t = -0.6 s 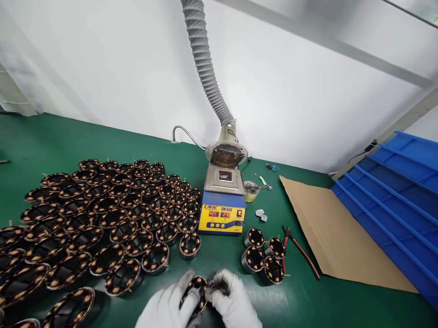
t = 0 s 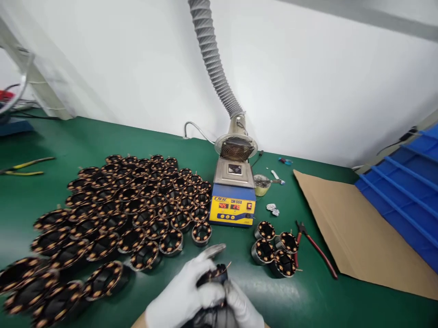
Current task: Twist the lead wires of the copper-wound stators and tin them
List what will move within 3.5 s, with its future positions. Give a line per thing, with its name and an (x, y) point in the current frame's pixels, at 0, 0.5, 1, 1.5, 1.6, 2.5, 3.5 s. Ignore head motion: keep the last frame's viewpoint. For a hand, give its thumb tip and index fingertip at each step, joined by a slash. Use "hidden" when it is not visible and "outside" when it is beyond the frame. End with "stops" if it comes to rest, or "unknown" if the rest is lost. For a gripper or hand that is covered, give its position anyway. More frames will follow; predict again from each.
copper-wound stator: (214, 284) (213, 292) (214, 300) (218, 297) (215, 302) (204, 308) (207, 307)
left hand: (215, 291)/(219, 278) (204, 265)/(213, 270) (217, 285)/(222, 279) (218, 310)/(218, 278) (208, 278)/(209, 276) (202, 267)/(206, 262) (198, 284)/(207, 279)
right hand: (226, 285)/(207, 271) (221, 294)/(208, 281) (223, 288)/(208, 290) (225, 277)/(202, 290) (224, 283)/(201, 299) (197, 316)/(203, 305) (196, 312)/(206, 302)

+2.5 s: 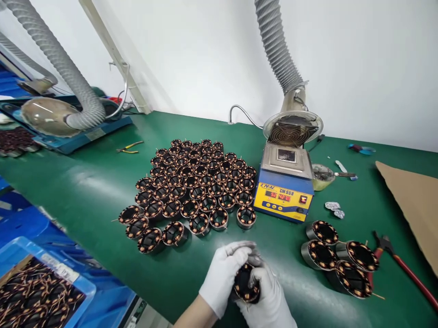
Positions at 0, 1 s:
left hand: (246, 246)/(250, 242) (242, 260)/(250, 258)

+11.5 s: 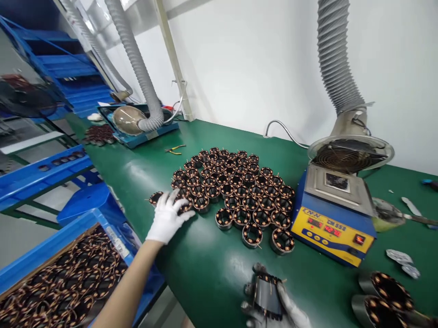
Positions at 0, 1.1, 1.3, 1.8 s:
copper-wound stator: (267, 295) (261, 303) (269, 301) (269, 309)
left hand: (192, 212)/(187, 205) (259, 268)/(260, 267) (240, 253)/(239, 243) (244, 250)/(246, 255)
right hand: (280, 285)/(261, 276) (270, 296)/(258, 284) (280, 287)/(254, 280) (280, 293)/(251, 299)

